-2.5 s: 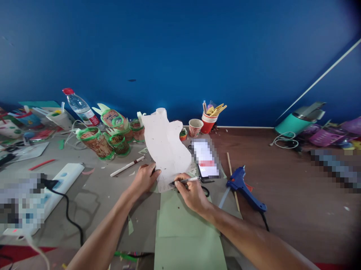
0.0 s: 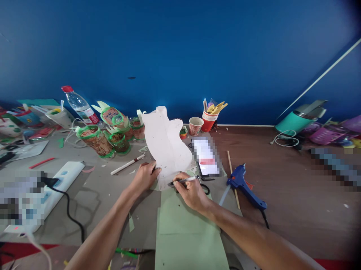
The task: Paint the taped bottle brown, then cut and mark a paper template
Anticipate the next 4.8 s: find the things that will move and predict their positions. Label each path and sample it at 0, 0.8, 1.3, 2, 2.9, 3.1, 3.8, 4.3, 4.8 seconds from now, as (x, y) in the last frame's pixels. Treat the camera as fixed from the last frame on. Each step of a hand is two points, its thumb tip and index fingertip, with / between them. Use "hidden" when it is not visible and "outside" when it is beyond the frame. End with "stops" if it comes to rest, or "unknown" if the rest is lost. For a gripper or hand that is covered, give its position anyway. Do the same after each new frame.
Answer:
white paper template: (168, 147) (167, 147) (167, 147) (163, 146) (159, 144) (158, 144) (153, 142) (143, 137) (142, 136)
black and white pen: (183, 181) (183, 181) (188, 176) (196, 182) (198, 191) (193, 206) (164, 211) stops
left hand: (159, 168)/(156, 172) (159, 168)/(156, 173) (159, 168)/(156, 173) (157, 167)/(157, 169) (156, 164)/(157, 166) (155, 164)/(156, 167) (154, 163)/(154, 165) stops
right hand: (176, 182)/(174, 186) (176, 182)/(176, 188) (178, 177)/(178, 181) (183, 174)/(178, 171) (189, 181)/(182, 173) (196, 192)/(182, 182) (190, 193)/(187, 188) (191, 193)/(190, 189) (189, 193)/(189, 190)

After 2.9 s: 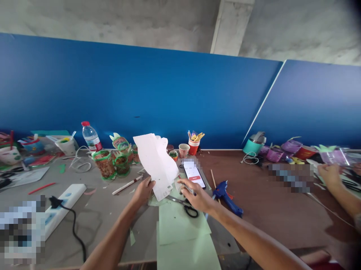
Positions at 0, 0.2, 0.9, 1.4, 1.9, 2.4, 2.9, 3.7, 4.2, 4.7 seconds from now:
white paper template: (157, 164) (157, 164) (152, 162) (145, 158) (145, 158) (139, 158) (144, 160) (168, 173) (162, 163) (167, 160)
black and white pen: (187, 188) (186, 204) (164, 213) stops
left hand: (154, 182)/(155, 184) (154, 181)/(154, 184) (153, 180)/(153, 182) (152, 177)/(152, 179) (153, 178)/(152, 180) (154, 177)/(154, 182) (156, 179)/(156, 183) (137, 169)/(146, 171) (148, 174)/(146, 170) (150, 174)/(151, 174)
right hand: (182, 189)/(176, 184) (188, 201)/(177, 194) (184, 204)/(181, 200) (184, 204)/(183, 202) (183, 204)/(183, 202) (173, 185)/(171, 185) (175, 179)/(175, 182) (203, 157)/(199, 153) (194, 153)/(190, 155) (177, 171)/(174, 165)

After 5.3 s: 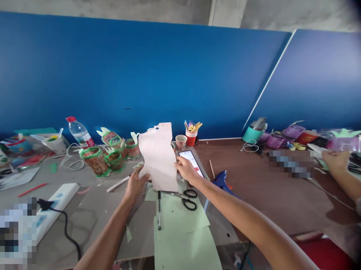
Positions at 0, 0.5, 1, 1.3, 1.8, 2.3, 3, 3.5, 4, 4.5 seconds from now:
white paper template: (160, 158) (150, 151) (148, 150) (158, 152) (160, 162) (160, 166) stops
black and white pen: (159, 210) (159, 210) (160, 212) (194, 177) (181, 177) (179, 181) (184, 176) (183, 181) stops
left hand: (151, 174)/(146, 166) (142, 170)/(140, 164) (140, 169)/(139, 163) (145, 171)/(144, 164) (149, 176)/(149, 169) (149, 178)/(151, 170) (158, 192)/(159, 175) (160, 192)/(160, 177) (162, 193)/(164, 180) (161, 191)/(164, 179)
right hand: (174, 164)/(174, 164) (170, 190)/(163, 192) (165, 199)/(161, 201) (185, 174)/(186, 169) (174, 177)/(172, 176) (173, 179)/(169, 177) (177, 174)/(174, 173) (175, 178)/(171, 177) (177, 174)/(171, 174) (173, 178)/(169, 180)

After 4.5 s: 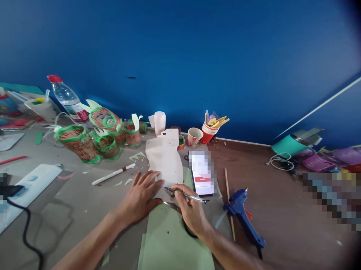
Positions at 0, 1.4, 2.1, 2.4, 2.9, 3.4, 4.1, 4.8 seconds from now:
black and white pen: (187, 195) (185, 198) (185, 198) (193, 202) (186, 218) (200, 233) (228, 129) (231, 103)
black-handled scissors: (178, 209) (178, 209) (178, 209) (178, 209) (178, 209) (186, 208) (218, 125) (222, 104)
right hand: (176, 190)/(170, 190) (173, 194)/(169, 198) (172, 194)/(168, 198) (179, 193)/(173, 184) (182, 218)/(175, 207) (203, 228)/(190, 215) (217, 127)/(215, 127) (223, 102)/(223, 102)

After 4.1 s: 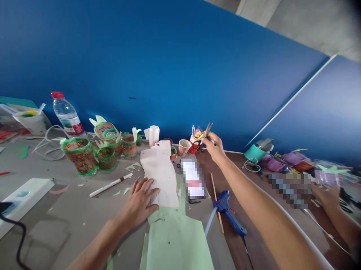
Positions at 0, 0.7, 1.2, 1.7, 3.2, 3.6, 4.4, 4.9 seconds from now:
black and white pen: (211, 140) (212, 121) (212, 118) hidden (214, 117) (210, 120) (208, 165) (186, 195)
black-handled scissors: (204, 137) (206, 121) (206, 118) hidden (204, 124) stops
right hand: (203, 139)/(202, 139) (206, 120)/(206, 120) (207, 116)/(206, 114) unknown

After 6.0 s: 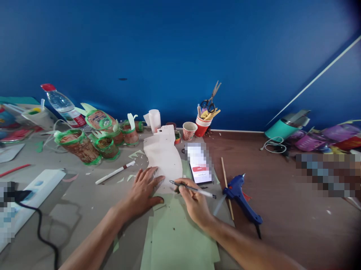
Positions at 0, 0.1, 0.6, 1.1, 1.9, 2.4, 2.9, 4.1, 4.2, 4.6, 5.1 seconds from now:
black and white pen: (193, 189) (196, 193) (178, 220) (180, 209) (181, 206) (187, 192) (186, 191) (184, 193) stops
left hand: (161, 197)/(165, 178) (160, 195)/(164, 177) (159, 188)/(161, 174) (157, 189)/(161, 175) (156, 193)/(162, 175) stops
right hand: (180, 186)/(175, 183) (182, 188)/(176, 185) (176, 220)/(164, 210) (178, 210)/(168, 201) (176, 208)/(167, 195) (177, 193)/(169, 180) (174, 187)/(168, 185) (173, 187)/(169, 187) stops

